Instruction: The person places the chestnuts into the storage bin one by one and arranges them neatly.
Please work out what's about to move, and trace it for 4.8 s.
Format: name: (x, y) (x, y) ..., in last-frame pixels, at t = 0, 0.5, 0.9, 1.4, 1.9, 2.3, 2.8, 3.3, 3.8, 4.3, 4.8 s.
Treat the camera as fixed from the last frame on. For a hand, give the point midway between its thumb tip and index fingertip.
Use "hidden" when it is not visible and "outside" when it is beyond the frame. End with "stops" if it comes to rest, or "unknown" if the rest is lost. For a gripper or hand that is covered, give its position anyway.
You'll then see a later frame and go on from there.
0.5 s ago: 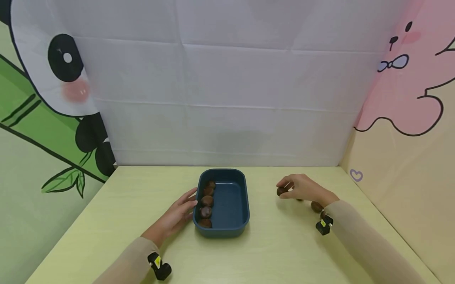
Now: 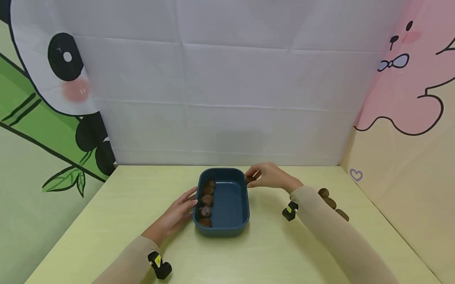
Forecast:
dark brown chestnut: (250, 180) (229, 175) (223, 175) (220, 181) stops
right hand: (240, 182) (219, 177) (213, 176) (211, 180) (213, 181) (212, 178) (211, 173) (228, 174) (262, 178) (287, 186) (290, 192)

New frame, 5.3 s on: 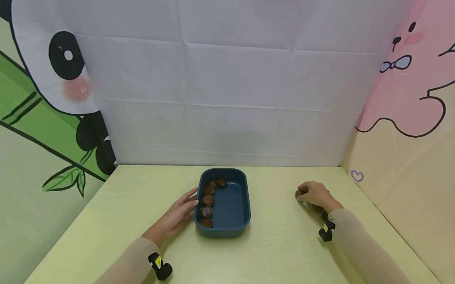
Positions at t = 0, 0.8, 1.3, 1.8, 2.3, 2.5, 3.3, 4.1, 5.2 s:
brown chestnut: (299, 194) (283, 180) (260, 174) (235, 172) (222, 178) (220, 181) (219, 187) (220, 191) (220, 192)
right hand: (291, 193) (275, 179) (252, 174) (228, 173) (216, 177) (213, 180) (212, 187) (213, 188) (238, 182)

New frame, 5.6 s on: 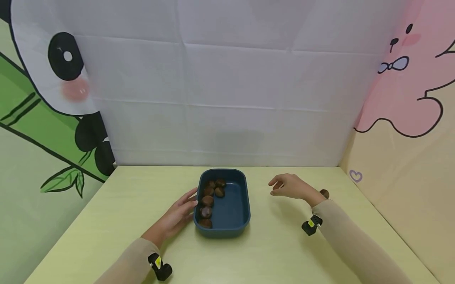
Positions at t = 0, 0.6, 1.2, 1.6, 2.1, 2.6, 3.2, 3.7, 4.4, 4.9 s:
brown chestnut: (327, 217) (327, 217) (326, 216) (326, 217) (314, 204) (283, 188) (242, 187) (223, 195) (220, 200) (219, 200)
right hand: (263, 189) (304, 205) (316, 214) (316, 216) (304, 204) (274, 188) (233, 188) (214, 197) stops

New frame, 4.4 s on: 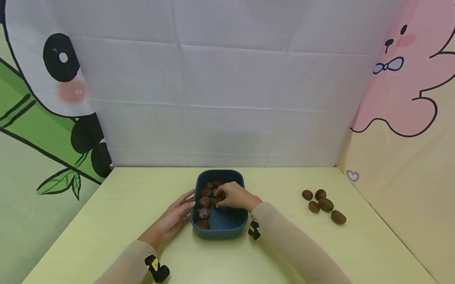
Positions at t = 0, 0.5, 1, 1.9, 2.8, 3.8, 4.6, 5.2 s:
brown chestnut: (314, 207) (314, 207) (314, 207) hidden (312, 208) (286, 194) (239, 194) (218, 209)
right hand: (209, 201) (209, 198) (226, 189) (293, 197) (302, 208) (276, 193) (229, 195) (209, 211)

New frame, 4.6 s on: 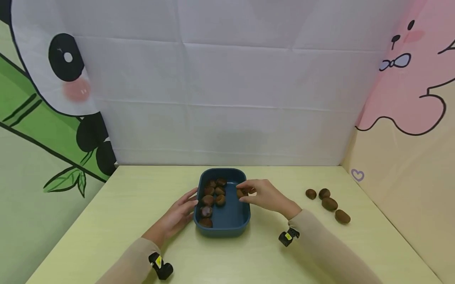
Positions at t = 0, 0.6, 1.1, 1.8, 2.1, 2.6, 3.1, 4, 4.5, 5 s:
brown chestnut: (242, 192) (221, 208) (219, 211) stops
brown chestnut: (311, 193) (311, 193) (311, 193) (311, 193) (311, 193) (311, 193) (310, 193) (310, 193) (309, 192) (303, 187)
right hand: (232, 194) (212, 210) (211, 211) (211, 210) (212, 207) (235, 191) (275, 183) (300, 191) (300, 192) (293, 187)

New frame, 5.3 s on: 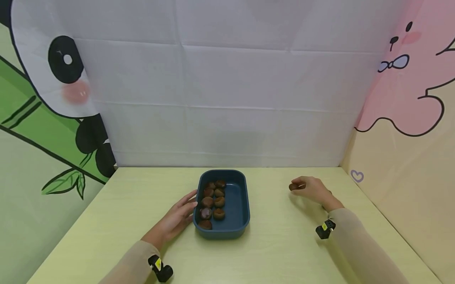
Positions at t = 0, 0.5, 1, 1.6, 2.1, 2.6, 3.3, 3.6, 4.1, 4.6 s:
brown chestnut: (294, 187) (274, 187) (254, 194) (227, 214) (220, 221) (219, 223) stops
right hand: (284, 186) (265, 187) (245, 195) (219, 215) (213, 222) (212, 225) (211, 224) (212, 223) (231, 205) (282, 199)

